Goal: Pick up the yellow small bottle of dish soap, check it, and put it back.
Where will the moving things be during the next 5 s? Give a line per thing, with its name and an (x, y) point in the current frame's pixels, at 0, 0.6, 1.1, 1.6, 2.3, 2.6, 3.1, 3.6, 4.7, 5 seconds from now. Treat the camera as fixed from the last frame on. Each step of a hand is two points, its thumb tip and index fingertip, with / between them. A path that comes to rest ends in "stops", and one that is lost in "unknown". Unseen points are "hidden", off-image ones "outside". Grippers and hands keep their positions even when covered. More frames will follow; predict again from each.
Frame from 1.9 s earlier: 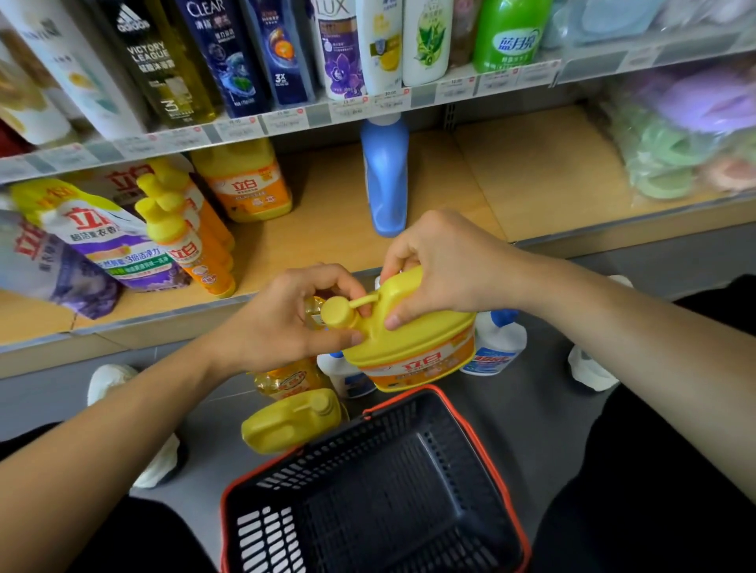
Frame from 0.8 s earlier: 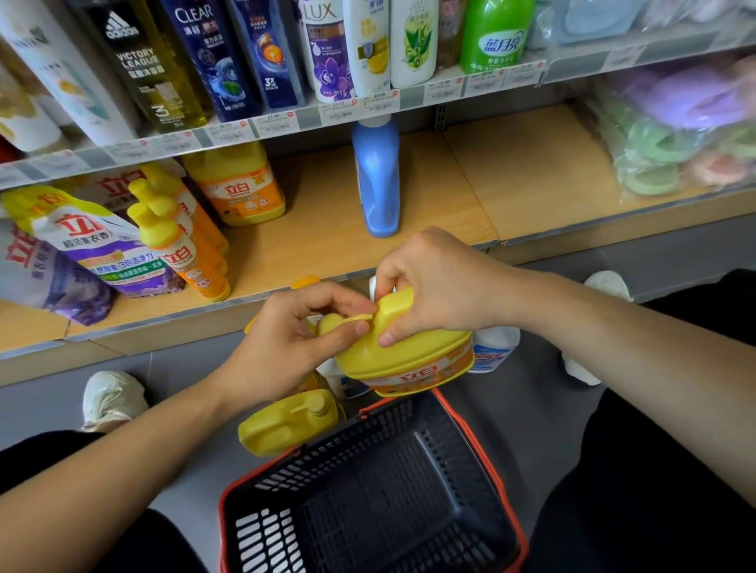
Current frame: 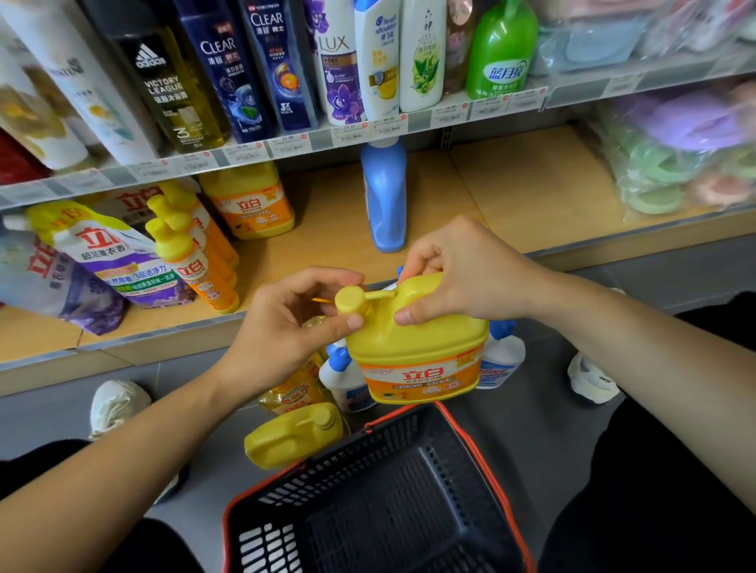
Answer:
large yellow dish soap jug with orange label: (416, 344) (402, 350) (397, 324) (379, 251) (333, 239) (337, 296) (343, 335) (349, 307) (332, 295) (339, 296)
left hand: (359, 323)/(360, 281) (353, 330)/(368, 286) (334, 285)/(357, 269) (323, 291)/(328, 275) (306, 258)/(259, 198) (349, 324)/(317, 239) (341, 310)/(350, 285) (322, 290)/(312, 233) (291, 258)/(292, 242) (328, 293)/(311, 232)
right hand: (392, 318)/(401, 291) (394, 313)/(393, 283) (394, 287)/(396, 256) (434, 192)/(438, 182) (436, 212)/(447, 177) (367, 337)/(346, 248) (357, 371)/(340, 295) (353, 341)/(359, 279) (351, 336)/(360, 256) (352, 334)/(363, 257)

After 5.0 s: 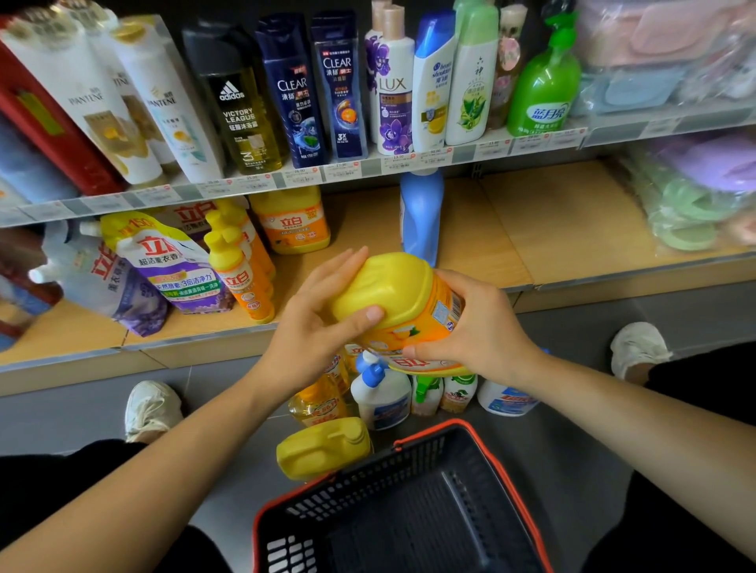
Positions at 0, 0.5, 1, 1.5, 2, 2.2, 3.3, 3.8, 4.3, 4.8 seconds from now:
large yellow dish soap jug with orange label: (399, 313) (413, 292) (401, 262) (239, 317) (223, 386) (245, 386) (265, 365) stops
small yellow and orange dish soap bottle: (241, 279) (241, 279) (241, 279) (241, 279) (241, 279) (241, 279) (220, 279) (247, 269) (344, 322) (412, 337)
left hand: (385, 309)/(370, 252) (371, 313)/(359, 285) (354, 312)/(350, 326) (227, 308)/(207, 293) (232, 348)/(206, 361) (250, 351)/(235, 363) (261, 360)/(248, 347) (280, 309)/(230, 270) (367, 348)/(347, 310) (423, 350)/(409, 327)
right hand: (401, 349)/(413, 278) (424, 300)/(430, 266) (431, 261)/(416, 239) (357, 381)/(352, 348) (366, 388)/(359, 371) (366, 386)/(359, 371) (204, 259)/(207, 235) (264, 235)/(269, 221) (384, 249)/(382, 239) (412, 277)/(406, 266)

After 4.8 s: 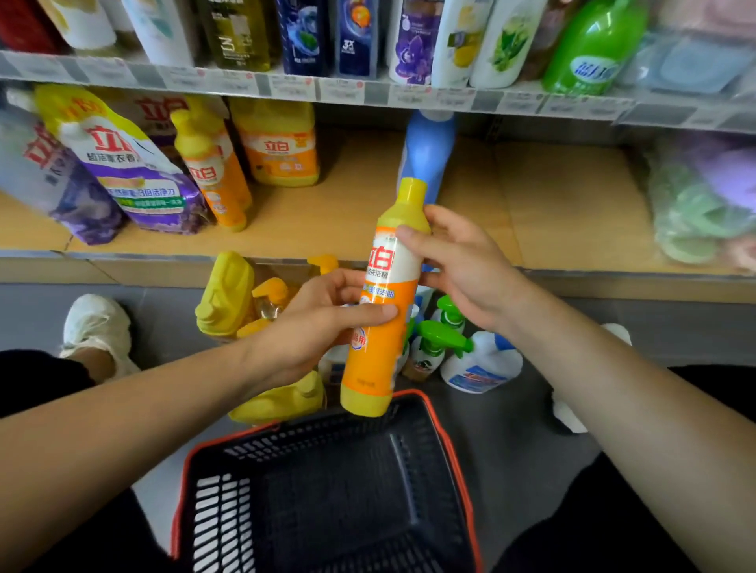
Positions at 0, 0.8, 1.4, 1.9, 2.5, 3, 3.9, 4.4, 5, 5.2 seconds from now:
small yellow and orange dish soap bottle: (385, 300) (415, 256) (411, 252) (413, 268) (394, 282) (371, 311) (422, 232) (453, 210) (433, 218) (429, 233)
left hand: (395, 316)/(384, 288) (398, 309)/(398, 284) (400, 313)/(398, 280) (392, 322)/(395, 281) (371, 298)/(383, 268) (368, 271)/(360, 244) (355, 178)/(344, 195) (375, 163)/(385, 133) (366, 200)/(367, 165) (374, 202)/(372, 159)
right hand: (398, 232)/(395, 218) (424, 207)/(424, 182) (413, 215)/(432, 176) (410, 220)/(407, 195) (380, 281)/(387, 227) (360, 321)/(355, 272) (346, 270)/(353, 221) (374, 235)/(374, 204) (388, 235)/(396, 195) (372, 260)/(383, 225)

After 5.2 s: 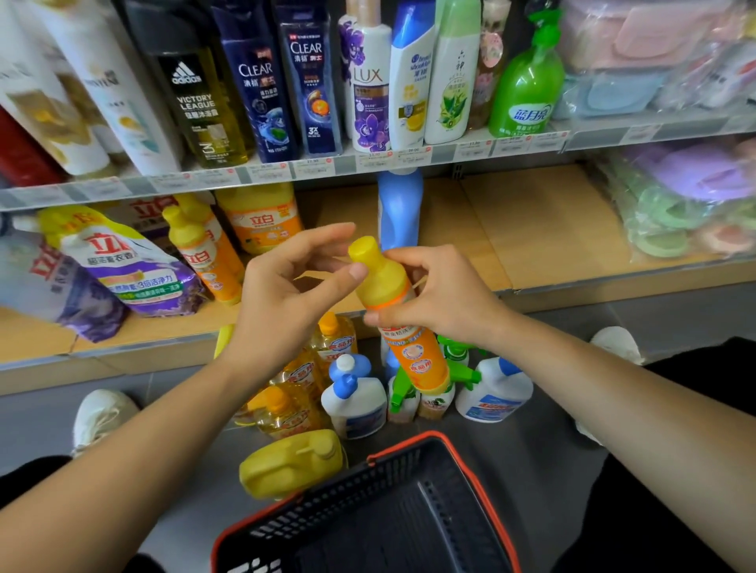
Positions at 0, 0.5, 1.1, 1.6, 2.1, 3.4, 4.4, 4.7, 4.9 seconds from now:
small yellow and orange dish soap bottle: (402, 317) (395, 339) (368, 350) (372, 357) (402, 285) (365, 315) (383, 298) (353, 289) (329, 297)
left hand: (358, 269)/(349, 230) (339, 272)/(342, 258) (325, 260)/(337, 254) (326, 274)/(330, 256) (385, 397)/(383, 360) (348, 301)/(341, 277) (367, 376)/(369, 338) (323, 349)/(318, 313) (297, 329)/(278, 290)
right hand: (366, 317)/(370, 283) (345, 336)/(360, 287) (373, 325)/(337, 292) (369, 315)/(340, 289) (417, 243)/(407, 222) (365, 352)/(355, 290) (384, 309)/(385, 277) (385, 281)/(408, 238) (379, 296)/(386, 272)

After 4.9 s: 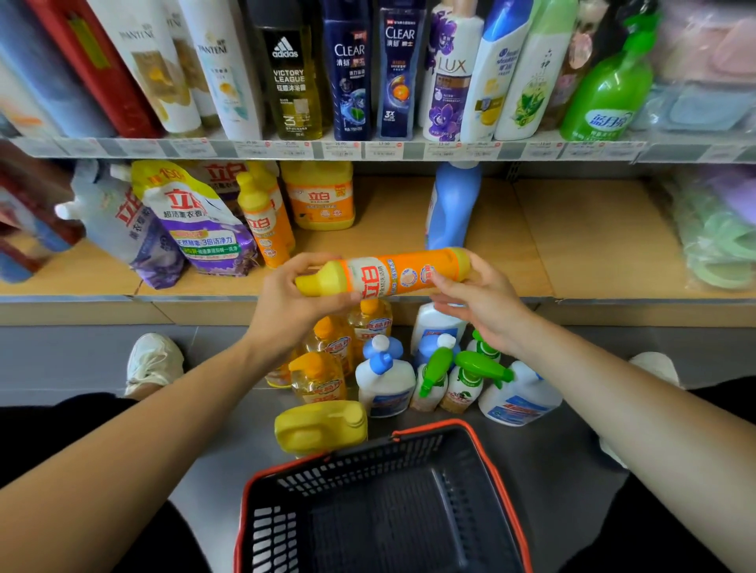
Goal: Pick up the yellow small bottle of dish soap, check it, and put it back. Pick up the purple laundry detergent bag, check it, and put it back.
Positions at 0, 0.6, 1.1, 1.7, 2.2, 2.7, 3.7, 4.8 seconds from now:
small yellow and orange dish soap bottle: (384, 274) (405, 313) (415, 344) stops
small yellow and orange dish soap bottle: (263, 223) (263, 223) (263, 223) (263, 223) (263, 223) (259, 224) (331, 251) (379, 260)
left hand: (357, 296)/(341, 260) (408, 312)/(404, 278) (423, 342)/(422, 323) (373, 310)/(375, 304) (285, 322)/(265, 301) (282, 317)/(267, 312) (338, 287)/(316, 250) (382, 232)/(375, 240)
right hand: (431, 280)/(439, 258) (445, 384)/(431, 352) (442, 374)/(433, 346) (427, 360)/(431, 355) (334, 271)/(335, 255) (236, 217)/(252, 184) (324, 215)/(336, 201) (401, 343)/(432, 294)

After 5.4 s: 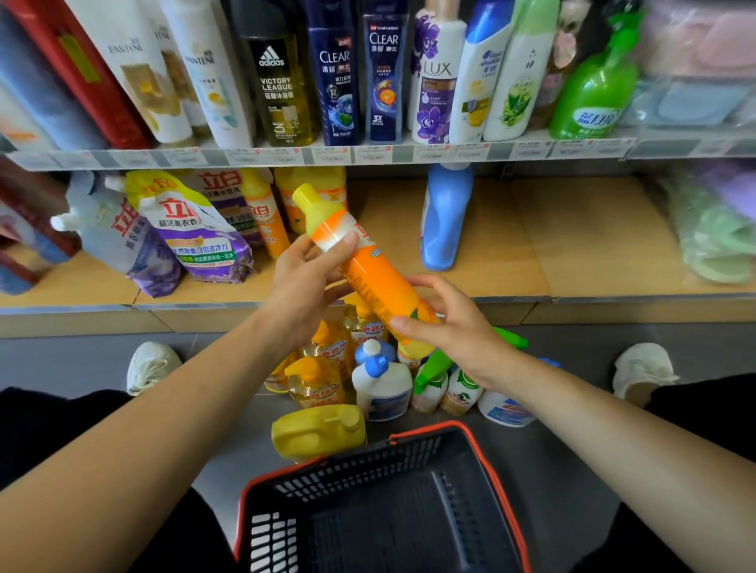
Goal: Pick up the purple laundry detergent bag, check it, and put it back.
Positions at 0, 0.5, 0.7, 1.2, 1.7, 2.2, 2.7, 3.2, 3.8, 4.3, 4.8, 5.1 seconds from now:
small yellow and orange dish soap bottle: (365, 271) (372, 279) (376, 281) (398, 307) (400, 302) (399, 321) (403, 313) (416, 296) (409, 310) (394, 321) (367, 291) (366, 280)
left hand: (357, 234)/(348, 232) (358, 238)/(349, 235) (361, 242)/(360, 232) (367, 251)/(372, 251) (366, 252)/(362, 240) (351, 253)/(364, 224) (348, 259)/(363, 239) (357, 302)/(350, 282) (359, 266)/(361, 243) (376, 274)/(379, 258) (362, 270)/(344, 238) (353, 267)/(339, 266)
right hand: (390, 326)/(399, 286) (381, 330)/(396, 292) (383, 327)/(387, 299) (380, 320)/(388, 279) (382, 326)/(395, 280) (387, 326)/(381, 295) (387, 331)/(384, 288) (404, 323)/(402, 268) (391, 323)/(390, 280) (382, 314)/(386, 297) (373, 352)/(384, 311) (389, 337)/(399, 283)

